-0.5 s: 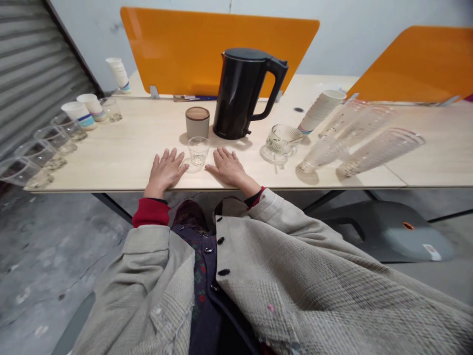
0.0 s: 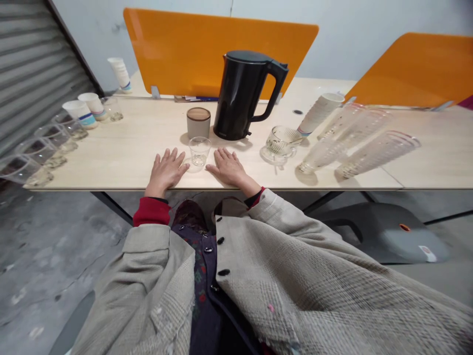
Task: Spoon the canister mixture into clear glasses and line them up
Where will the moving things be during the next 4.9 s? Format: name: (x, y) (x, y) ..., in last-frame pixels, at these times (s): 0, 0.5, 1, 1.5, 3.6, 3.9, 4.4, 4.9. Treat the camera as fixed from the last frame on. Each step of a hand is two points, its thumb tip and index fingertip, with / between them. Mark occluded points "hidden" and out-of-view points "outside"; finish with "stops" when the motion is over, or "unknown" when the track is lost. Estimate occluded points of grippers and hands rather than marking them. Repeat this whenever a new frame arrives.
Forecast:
clear plastic cup: (200, 152) (200, 152) (200, 152) (200, 152) (125, 140) (117, 137) (115, 132) (113, 132)

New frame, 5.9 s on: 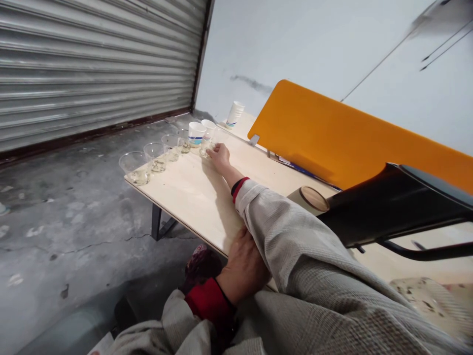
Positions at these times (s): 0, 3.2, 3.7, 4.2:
clear plastic cup: (206, 149) (218, 143) stops
left hand: (272, 252)/(279, 248) (265, 245)/(263, 231) (268, 242)/(264, 229) (271, 242)/(266, 229)

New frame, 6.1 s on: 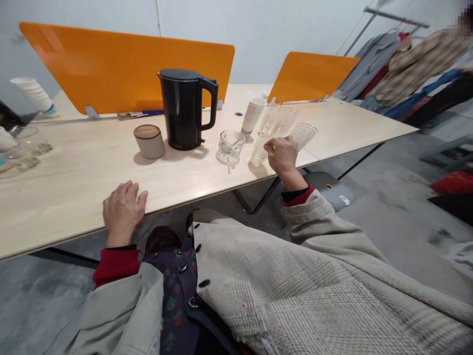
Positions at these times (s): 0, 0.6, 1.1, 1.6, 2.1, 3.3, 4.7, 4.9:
clear plastic cup: (266, 149) (249, 130) (157, 162) (154, 164) (154, 158) stops
beige ceramic canister: (150, 144) (150, 144) (150, 144) (150, 144) (150, 144) (158, 123) (157, 186) (156, 185)
round wooden lid: (146, 131) (146, 131) (146, 131) (146, 131) (146, 131) (161, 106) (157, 174) (156, 173)
left hand: (144, 191)/(140, 186) (144, 192)/(141, 186) (145, 193)/(142, 188) (146, 194)/(144, 188) (146, 195)/(143, 188) (146, 195)/(144, 188) (170, 194)/(151, 173) (172, 193)/(150, 174)
right hand: (268, 147)/(263, 148) (258, 132)/(252, 135) (159, 159)/(158, 164) (158, 162)/(149, 158) (142, 133)/(152, 123) (157, 116)/(161, 92) (149, 188)/(155, 163) (148, 182)/(154, 163)

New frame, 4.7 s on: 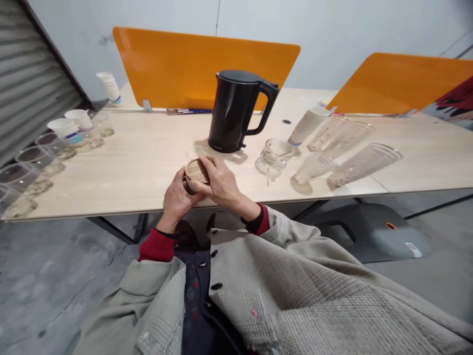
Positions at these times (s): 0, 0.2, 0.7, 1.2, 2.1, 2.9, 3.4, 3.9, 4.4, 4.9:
round wooden lid: (198, 172) (198, 170) (235, 159) (244, 175) stops
long gold spoon: (285, 154) (285, 154) (285, 154) (285, 154) (286, 146) (217, 171) (221, 163) (214, 168) (217, 172) (228, 171)
left hand: (203, 192)/(189, 168) (205, 191)/(189, 169) (207, 192)/(190, 168) (205, 193)/(188, 166) (206, 195)/(188, 166) (206, 195)/(190, 167) (208, 195)/(189, 167) (207, 195)/(190, 167) (210, 195)/(188, 165) (209, 201)/(190, 169)
right hand: (187, 182)/(195, 159) (188, 177)/(195, 159) (227, 163)/(236, 149) (266, 164)/(277, 158) (317, 152)/(306, 152) (217, 163)/(216, 172) (240, 147)/(238, 154) (223, 164)/(219, 169) (223, 167)/(217, 172) (246, 166)/(237, 170)

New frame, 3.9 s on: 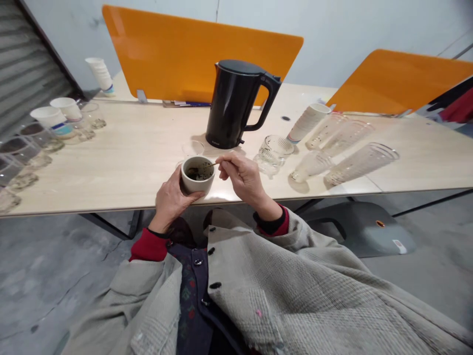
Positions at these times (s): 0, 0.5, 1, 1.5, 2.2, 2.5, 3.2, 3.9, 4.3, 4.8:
long gold spoon: (212, 165) (215, 169) (226, 168) (217, 173) (217, 168) (219, 161) (227, 135) (287, 131) (287, 151) (293, 151)
right hand: (222, 161)/(217, 166) (221, 164)/(215, 168) (246, 163)/(236, 167) (226, 172)/(215, 178) (218, 156)/(219, 166) (237, 143)/(236, 152) (247, 134)/(236, 137) (317, 132)/(306, 136) (299, 139)/(295, 147) (256, 166)/(258, 158)

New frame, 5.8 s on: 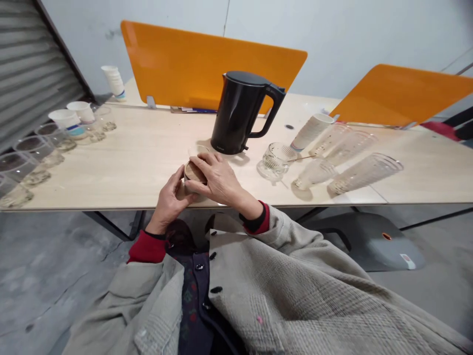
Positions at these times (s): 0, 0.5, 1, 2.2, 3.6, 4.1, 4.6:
clear plastic cup: (197, 151) (197, 151) (197, 151) hidden (194, 163) stops
beige ceramic canister: (194, 179) (193, 182) (208, 122) (194, 136) stops
round wooden lid: (196, 172) (196, 174) (214, 105) (194, 124) stops
black electric kettle: (239, 112) (239, 112) (239, 112) (239, 112) (243, 128) (262, 155) (259, 164)
left hand: (199, 195)/(186, 164) (199, 195)/(187, 164) (196, 191)/(189, 169) (193, 178)/(183, 161) (203, 191)/(202, 185) (237, 191)/(218, 162) (258, 198)/(243, 178)
right hand: (182, 182)/(187, 160) (188, 191)/(186, 162) (202, 119)/(208, 93) unknown

